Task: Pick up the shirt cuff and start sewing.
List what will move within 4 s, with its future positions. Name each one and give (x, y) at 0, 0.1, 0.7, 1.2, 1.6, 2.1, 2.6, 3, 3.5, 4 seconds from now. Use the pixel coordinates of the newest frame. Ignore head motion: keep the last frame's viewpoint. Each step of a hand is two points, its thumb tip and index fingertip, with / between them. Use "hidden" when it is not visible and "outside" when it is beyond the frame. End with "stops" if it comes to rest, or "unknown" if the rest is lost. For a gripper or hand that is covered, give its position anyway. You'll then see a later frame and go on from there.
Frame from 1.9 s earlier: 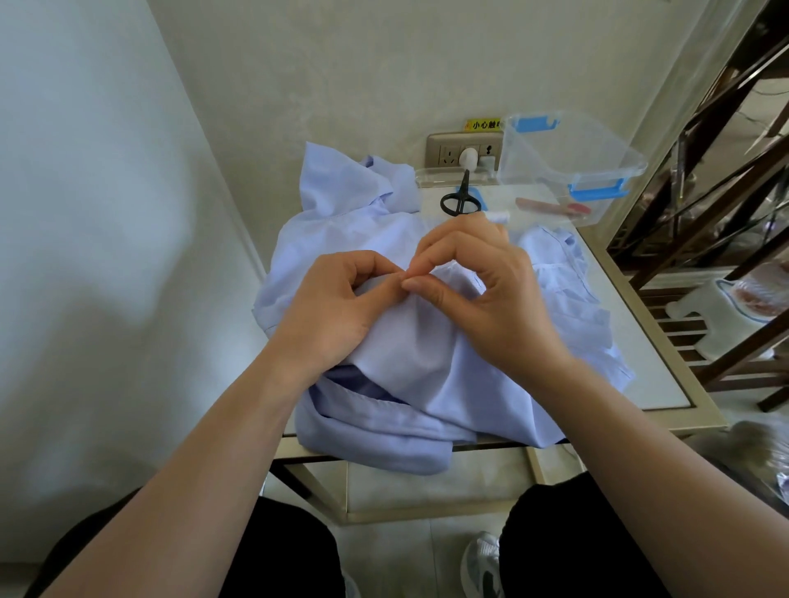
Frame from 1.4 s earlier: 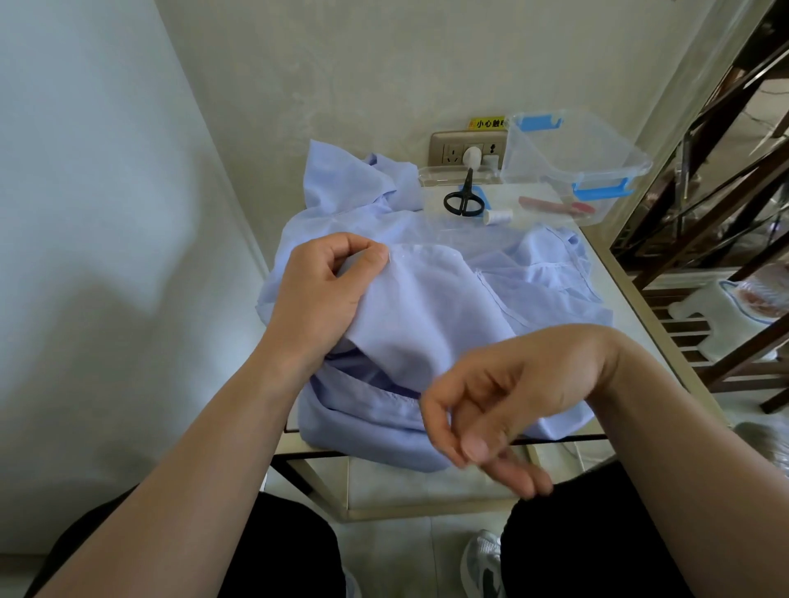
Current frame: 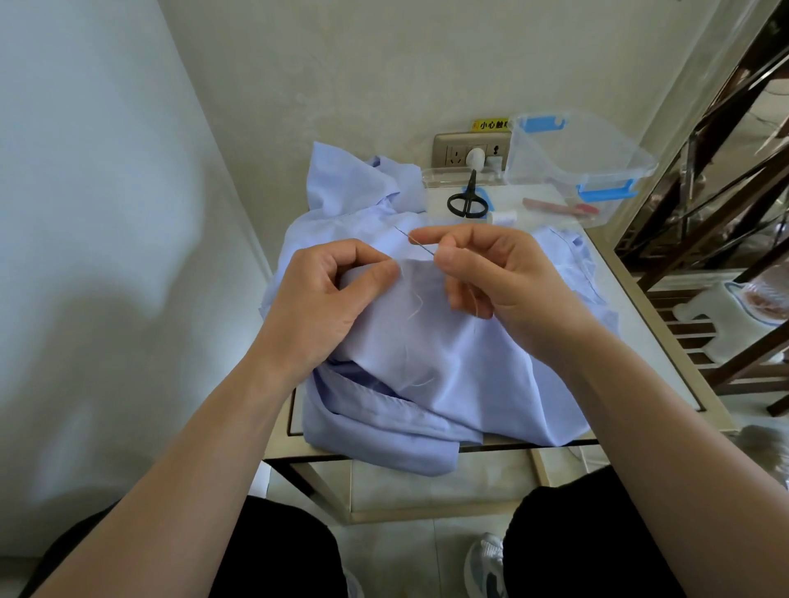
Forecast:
sewing needle with white thread: (415, 242) (409, 246) (429, 282) (428, 283) (424, 285) (426, 281) (426, 276) (423, 277) (400, 286) (404, 280)
left hand: (395, 264)/(400, 279) (393, 267)/(399, 279) (395, 271)/(392, 290) (402, 273)/(394, 292) (401, 273)/(392, 291) (398, 275)/(407, 289) (402, 274)/(419, 286) (412, 277)/(414, 296) (422, 280)/(427, 299) (412, 269)/(411, 294)
right hand: (433, 255)/(441, 268) (429, 256)/(430, 275) (450, 288)/(451, 294) (451, 290)/(450, 293) (445, 289)/(450, 294) (448, 281)/(449, 287) (447, 277)/(443, 285) (431, 280)/(440, 289) (426, 282)/(431, 285) (408, 288)/(410, 287)

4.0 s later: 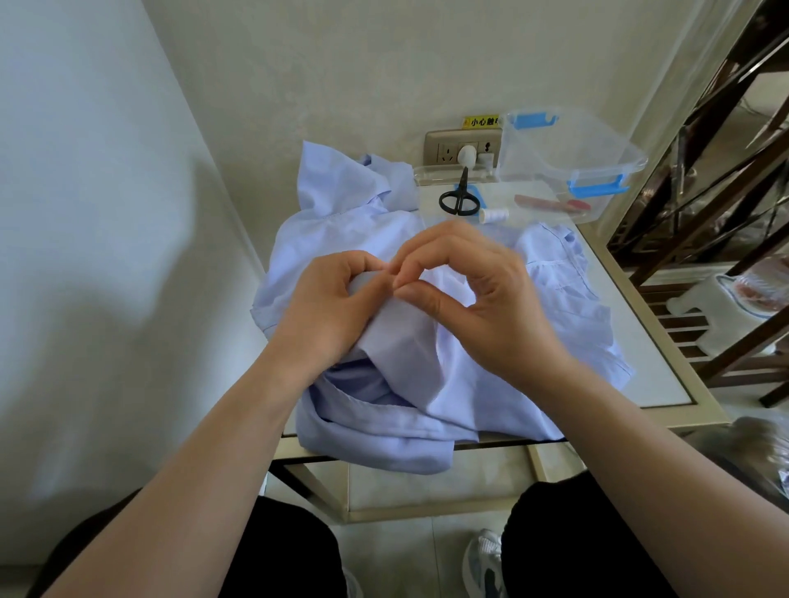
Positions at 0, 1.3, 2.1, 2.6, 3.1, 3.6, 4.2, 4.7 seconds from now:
sewing needle with white thread: (393, 279) (419, 259) (409, 268) (419, 281) (418, 284) (418, 287) (412, 276) (415, 274)
left hand: (402, 267)/(400, 293) (387, 252)/(396, 268) (392, 275)/(396, 293) (393, 269)/(385, 296) (394, 274)/(388, 293) (396, 277)/(393, 290) (390, 275)/(396, 284) (392, 273)/(401, 283)
right hand: (397, 287)/(399, 286) (417, 280)/(414, 274) (431, 277)/(434, 287) (441, 287)/(448, 292) (441, 290)/(450, 290) (438, 293)/(452, 295) (427, 276)/(435, 283) (436, 273)/(440, 279)

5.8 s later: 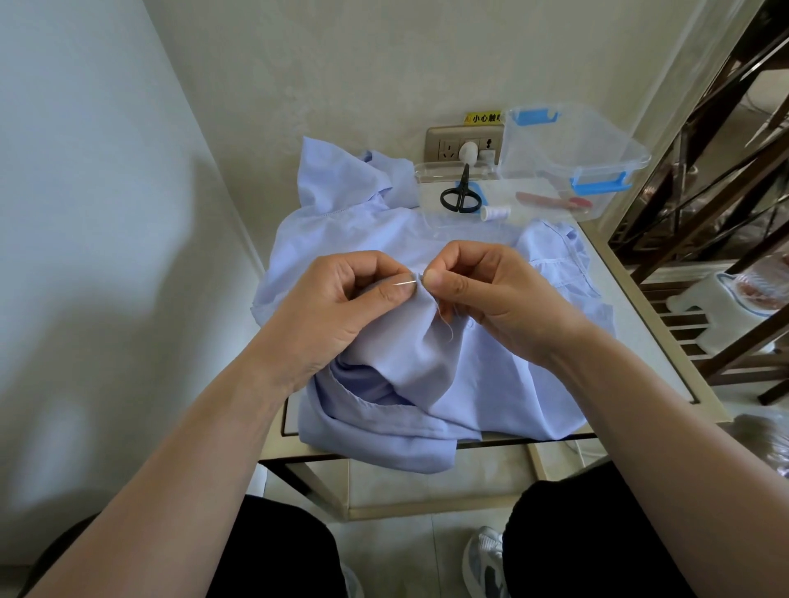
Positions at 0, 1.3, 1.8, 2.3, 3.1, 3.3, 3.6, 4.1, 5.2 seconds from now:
light blue shirt: (419, 330) (419, 328) (407, 320) (419, 330) stops
sewing needle with white thread: (406, 282) (408, 276) (435, 358) (414, 268) (441, 233) (448, 224) (440, 258) (422, 279) (418, 285)
left hand: (417, 280)/(421, 295) (414, 274)/(414, 294) (388, 266)/(395, 281) (393, 260)/(401, 274) (384, 256)/(393, 265) (389, 258)/(396, 269) (396, 266)/(403, 281) (380, 268)/(382, 284) (399, 278)/(385, 295)
right hand: (430, 280)/(430, 288) (412, 270)/(414, 273) (437, 381)/(438, 379) (403, 280)/(418, 290) (441, 271)/(427, 261) (450, 242)/(450, 241) (441, 256)/(450, 268) (445, 287)/(452, 292) (436, 290)/(448, 298)

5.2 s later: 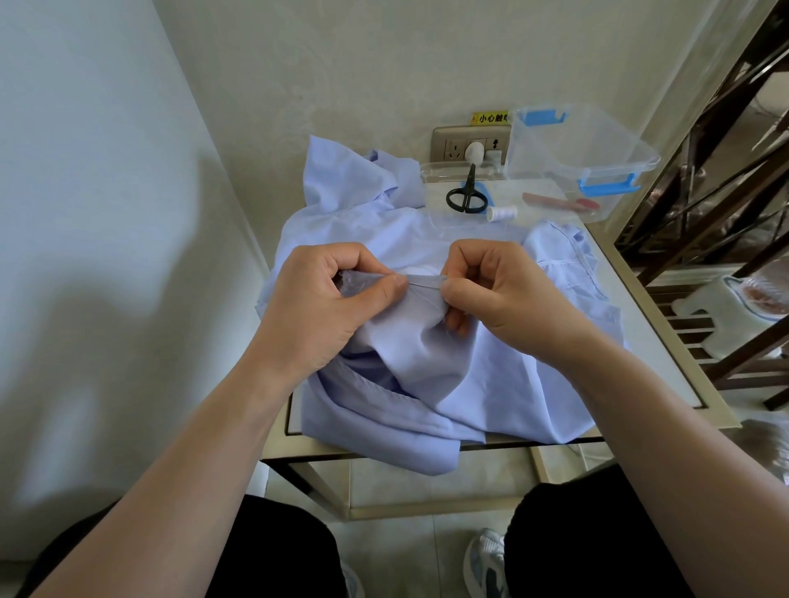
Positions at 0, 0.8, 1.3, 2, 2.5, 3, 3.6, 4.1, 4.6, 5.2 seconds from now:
light blue shirt: (424, 328) (424, 327) (426, 328) (429, 327) (429, 328) (429, 329) (396, 313) (428, 326) (396, 319) (425, 317)
sewing needle with white thread: (424, 286) (427, 272) (429, 276) (419, 264) (399, 282) (413, 246) (425, 257) (430, 254) (419, 294) (464, 207)
left hand: (406, 278)/(391, 295) (397, 270)/(408, 277) (403, 277)/(417, 284) (410, 267)/(412, 277) (429, 277)/(433, 295) (427, 272)/(425, 291) (390, 257)/(397, 270) (395, 247)/(402, 262) (394, 249)/(403, 262) (390, 251)/(402, 261)
right hand: (443, 291)/(455, 299) (447, 273)/(452, 286) (448, 274)/(456, 286) (448, 268)/(448, 279) (433, 275)/(439, 279) (422, 264)/(425, 261) (427, 292)/(419, 299) (407, 274)/(424, 279) (407, 322)/(425, 326) (479, 229)/(487, 234)

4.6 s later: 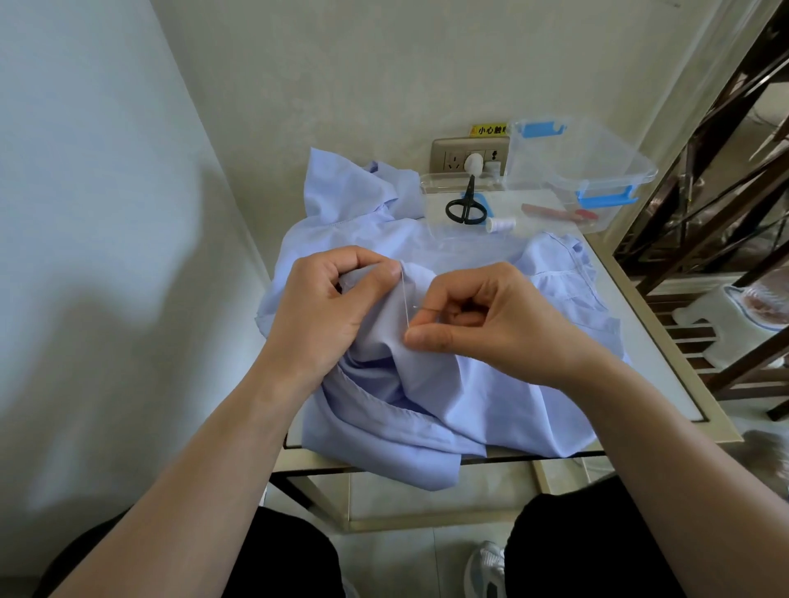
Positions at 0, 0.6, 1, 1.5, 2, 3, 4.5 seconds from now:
light blue shirt: (394, 333) (423, 331) (420, 334) (420, 334) stops
sewing needle with white thread: (417, 308) (461, 223) (406, 268) (423, 281) (424, 283) (419, 287) (423, 280)
left hand: (393, 263)/(402, 276) (388, 265)/(400, 275) (398, 280)/(396, 288) (397, 266)/(381, 303) (394, 266)/(388, 290) (395, 272)/(386, 283) (409, 286)/(425, 295)
right hand: (405, 336)/(423, 341) (476, 245)/(484, 249) (425, 275)/(434, 292) (444, 285)/(459, 296) (448, 289)/(463, 299) (440, 290)/(461, 300) (438, 272)/(457, 290)

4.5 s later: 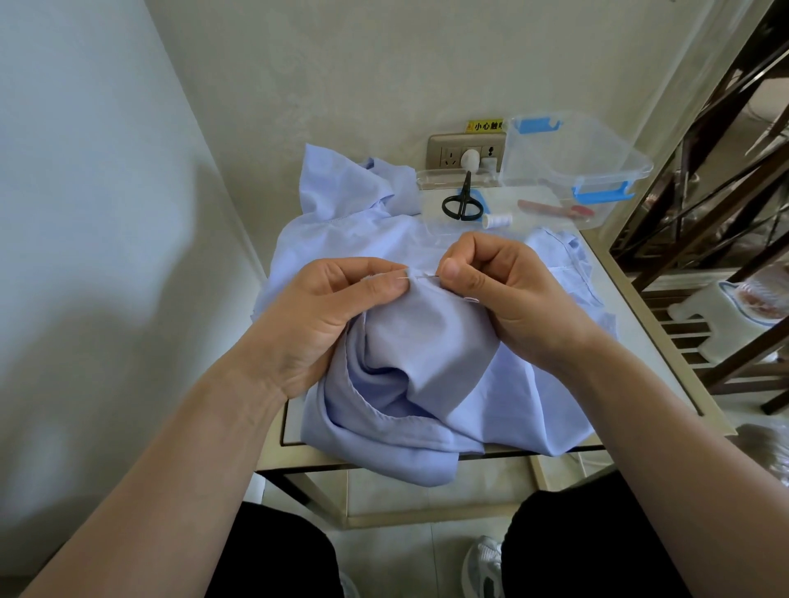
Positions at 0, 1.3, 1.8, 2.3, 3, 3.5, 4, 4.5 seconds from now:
light blue shirt: (422, 333) (424, 334) (427, 315) (421, 337) (426, 331) (415, 344) stops
sewing needle with white thread: (419, 276) (417, 270) (422, 409) (448, 242) (465, 218) (422, 273) (406, 289) (408, 294)
left hand: (405, 282)/(421, 291) (423, 272)/(422, 293) (376, 248)/(380, 264) (392, 247)/(382, 273) (388, 252)/(389, 272) (385, 283)/(390, 297) (372, 288)/(368, 305) (377, 287)/(370, 305)
right hand: (434, 267)/(453, 286) (422, 271)/(425, 270) (433, 411)/(436, 417) (398, 272)/(410, 282) (468, 256)/(426, 244) (419, 276)/(439, 289) (426, 298)/(436, 303) (425, 300)/(437, 306)

